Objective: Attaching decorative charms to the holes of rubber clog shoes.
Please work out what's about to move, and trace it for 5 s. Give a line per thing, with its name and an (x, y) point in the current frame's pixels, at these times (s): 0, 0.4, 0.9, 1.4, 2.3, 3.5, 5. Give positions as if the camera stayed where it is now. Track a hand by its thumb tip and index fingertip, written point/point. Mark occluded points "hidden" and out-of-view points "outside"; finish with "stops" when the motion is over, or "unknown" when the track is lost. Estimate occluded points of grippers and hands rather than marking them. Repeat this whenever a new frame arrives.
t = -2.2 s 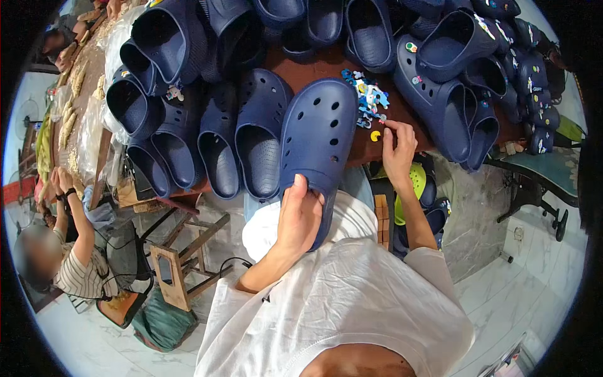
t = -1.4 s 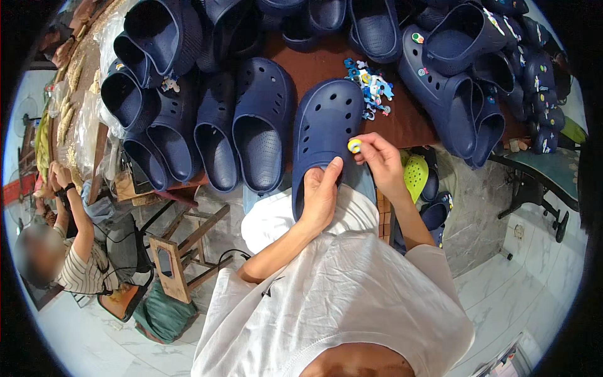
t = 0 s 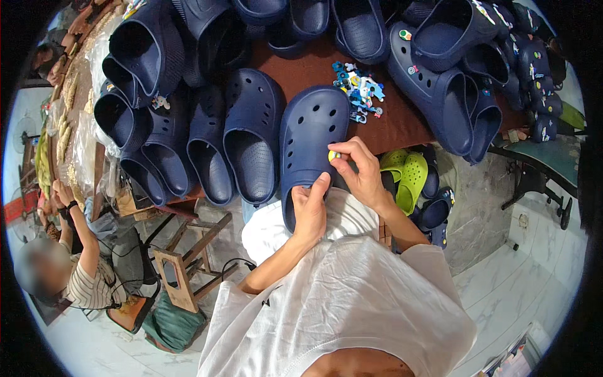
round yellow charm: (334, 156) (336, 153) (335, 151) (344, 149) (351, 152) stops
blue Alice banner charm: hidden hidden hidden (363, 123) (350, 126) (351, 131) (347, 132)
left hand: (323, 173)/(327, 181) (320, 170)/(315, 196) (317, 172)/(318, 158) (313, 158)/(324, 141) (329, 169)/(336, 162) (342, 175)/(346, 176) (331, 172)/(338, 172)
right hand: (331, 162)/(332, 146) (332, 161)/(334, 141) (357, 123)/(358, 111) (359, 124)/(365, 116) (355, 126)/(355, 122) (355, 130)/(355, 126) (345, 128)/(352, 134)

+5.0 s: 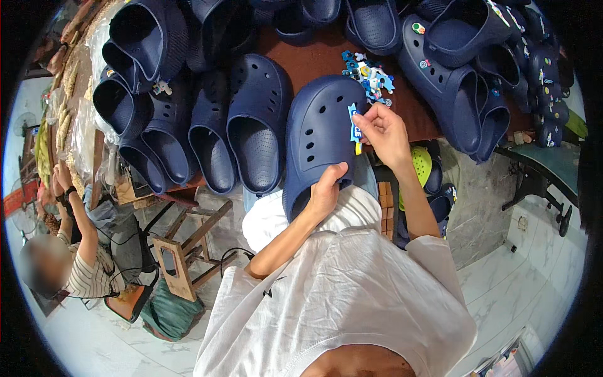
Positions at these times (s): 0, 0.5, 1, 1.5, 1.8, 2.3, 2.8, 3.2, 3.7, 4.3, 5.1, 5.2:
navy rubber clog: (322, 143) (323, 141) (322, 141) (318, 139) (316, 139) (317, 141) (319, 139) (321, 138) (315, 140) (323, 144) (320, 157) (319, 158)
round yellow charm: (358, 148) (352, 149) (351, 146) (341, 151) (332, 156) (336, 156) (338, 152) (340, 156) (320, 164) (356, 151) (366, 160) (366, 160)
blue Alice banner charm: (355, 123) (352, 124) (348, 121) (340, 124) (331, 127) (335, 128) (337, 126) (340, 128) (319, 133) (354, 127) (370, 137) (370, 137)
white and blue character charm: hidden hidden hidden hidden hidden hidden hidden hidden hidden (390, 83) (353, 116) (353, 114)
left hand: (337, 163)/(344, 163) (324, 161)/(328, 151) (322, 161)/(327, 145) (311, 163)/(320, 139) (297, 169)/(309, 141) (303, 171)/(313, 144) (304, 163)/(319, 144) (302, 163)/(315, 145) (277, 167)/(301, 144) (332, 156)/(333, 146) (360, 168)/(357, 159) (360, 168)/(358, 162)
right hand: (353, 119)/(360, 126) (361, 124)/(357, 112) (350, 133)/(347, 120) (398, 114)/(394, 106) (383, 118)/(387, 109) (339, 129)/(358, 102) (394, 90)/(393, 73) (397, 92)/(397, 80) (388, 105)/(389, 92) (395, 89)/(399, 81) (356, 116)/(352, 103) (356, 115)/(352, 99)

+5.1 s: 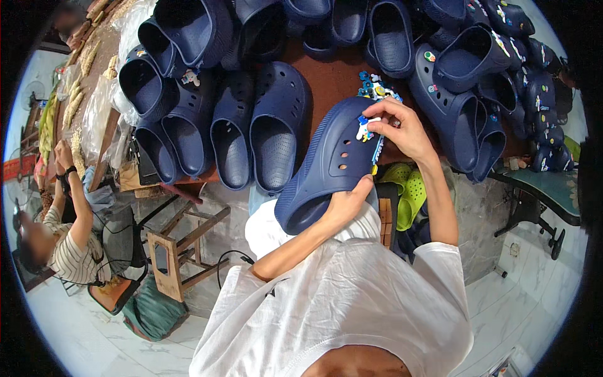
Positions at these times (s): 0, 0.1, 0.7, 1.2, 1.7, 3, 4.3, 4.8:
navy rubber clog: (332, 164) (331, 165) (328, 165) (320, 161) (324, 154) (327, 148) (335, 155) (335, 161)
round yellow charm: (374, 170) (374, 170) (371, 168) (363, 160) (364, 150) (326, 163) (362, 162) hidden
blue Alice banner charm: (379, 149) (379, 149) (374, 150) (361, 146) (362, 134) (328, 135) (364, 139) hidden
white and blue character charm: (366, 128) (366, 127) (360, 125) (335, 125) (336, 117) (308, 117) (338, 121) (362, 119)
green half-round charm: hidden hidden hidden hidden hidden hidden (395, 95) (344, 143)
left hand: (368, 177)/(365, 168) (368, 176)/(366, 171) (368, 176)/(366, 169) (339, 152)/(338, 144) (326, 147)/(339, 140) (286, 162)/(310, 148) (321, 158)/(335, 149) (352, 166)/(353, 155)
right hand: (369, 129)/(366, 117) (369, 128)/(366, 113) (362, 127)/(357, 108) (342, 122)/(338, 110) (349, 106)/(343, 97) (395, 124)/(400, 117) (396, 102)/(394, 94) (350, 146)/(348, 138)

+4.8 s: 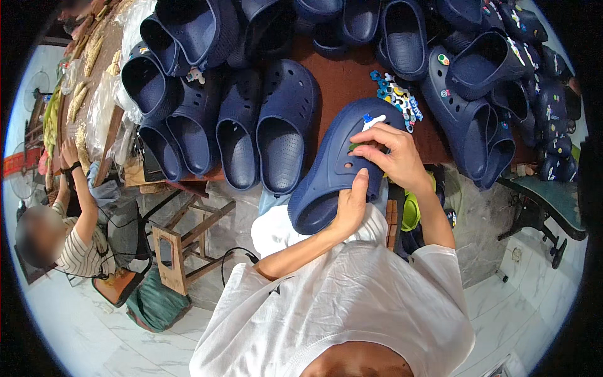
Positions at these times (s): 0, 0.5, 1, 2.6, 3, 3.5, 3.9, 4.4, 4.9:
navy rubber clog: (343, 164) (341, 165) (341, 166) (354, 148) (351, 150) (351, 145) (354, 143) (351, 140) (349, 146)
round yellow charm: hidden hidden hidden (384, 155) (382, 156) (376, 151) (371, 152) (367, 151) (375, 157)
blue Alice banner charm: hidden hidden hidden (387, 133) (384, 133) (380, 128) stops
white and blue character charm: (372, 122) (375, 121) (379, 122) (362, 112) (360, 112) (355, 109) (356, 112) (352, 109) (351, 114)
green half-round charm: (353, 147) (353, 153) (354, 159) (342, 135) (340, 135) (333, 131) (332, 133) (330, 132) (331, 140)
left hand: (361, 170)/(361, 158) (363, 174)/(364, 162) (365, 177)/(364, 162) (352, 148)/(367, 145) (349, 145)/(365, 144) (343, 141)/(352, 135) (338, 141)/(349, 136) (327, 138)/(341, 130) (331, 149)/(346, 143)
right hand: (360, 151)/(358, 142) (360, 157)/(358, 149) (360, 157)/(357, 151) (391, 194)/(390, 197) (381, 202)/(378, 207) (386, 200)/(384, 200) (373, 195)/(370, 197) (420, 167)/(416, 165) (377, 147)/(379, 139)

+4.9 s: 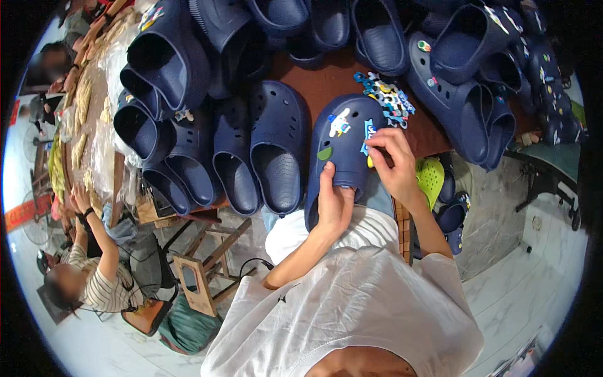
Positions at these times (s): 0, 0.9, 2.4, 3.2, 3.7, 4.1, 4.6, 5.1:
round yellow charm: (370, 161) hidden (353, 151) (353, 149) (359, 148) (359, 156) stops
blue Alice banner charm: (368, 135) hidden (346, 126) (347, 125) (352, 125) (353, 132) (358, 131) (358, 135)
white and blue character charm: (339, 123) (331, 121) (317, 119) (318, 118) (319, 118) (321, 122) (325, 120) (326, 123)
green half-round charm: (324, 153) (319, 156) (312, 152) (314, 150) (313, 149) (313, 155) stops
yellow charm with black stud: hidden hidden (369, 102) (373, 107) (374, 119) (373, 123) (379, 121) (381, 119)
left hand: (325, 162)/(340, 152) (335, 171)/(342, 159) (315, 179)/(332, 155) (318, 179)/(334, 155) (334, 174)/(341, 162) (334, 180)/(342, 169) (347, 175)/(353, 164) (344, 178)/(345, 163)
right hand: (370, 152)/(371, 144) (335, 162)/(328, 152) (389, 138)/(391, 132) (376, 117)/(371, 99) (379, 133)/(378, 128) (383, 125)/(382, 116) (380, 128)/(379, 114) (382, 122)/(382, 113)

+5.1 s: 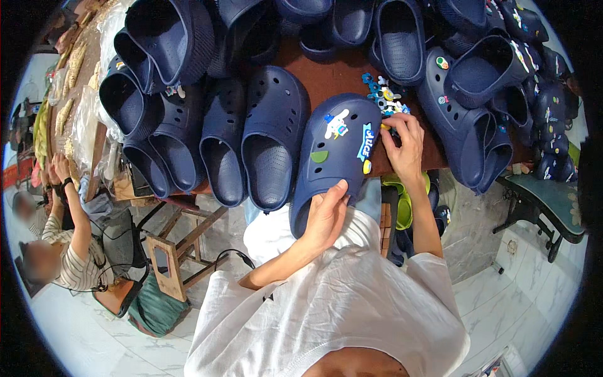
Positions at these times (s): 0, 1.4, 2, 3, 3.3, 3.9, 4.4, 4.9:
navy rubber clog: (334, 158) (337, 151) (272, 141) (235, 148) stops
pair of plain navy clogs: (253, 139) (255, 138) (214, 188) (321, 141) stops
round yellow charm: (367, 167) (372, 142) (268, 116) (244, 120) stops
blue Alice banner charm: (366, 142) (369, 117) (258, 95) (239, 100) stops
white and blue character charm: (335, 124) (334, 105) hidden (215, 102) (215, 102) (215, 102) hidden hidden
green half-round charm: (318, 156) (322, 135) hidden (208, 133) (208, 133) (208, 133) hidden hidden
left hand: (340, 182)/(340, 166) (246, 152)/(237, 131) (200, 229)/(188, 213) (318, 154)/(316, 126) (322, 163)/(316, 131) (244, 232)/(247, 230) (282, 262)/(283, 260) (272, 225)/(270, 223)
right hand: (384, 130)/(387, 120) (348, 185)/(371, 156) (278, 170)/(289, 127) (390, 174)/(386, 167) (388, 199)/(387, 191) (379, 210)/(377, 202) (403, 230)/(400, 222) (398, 213)/(394, 204)

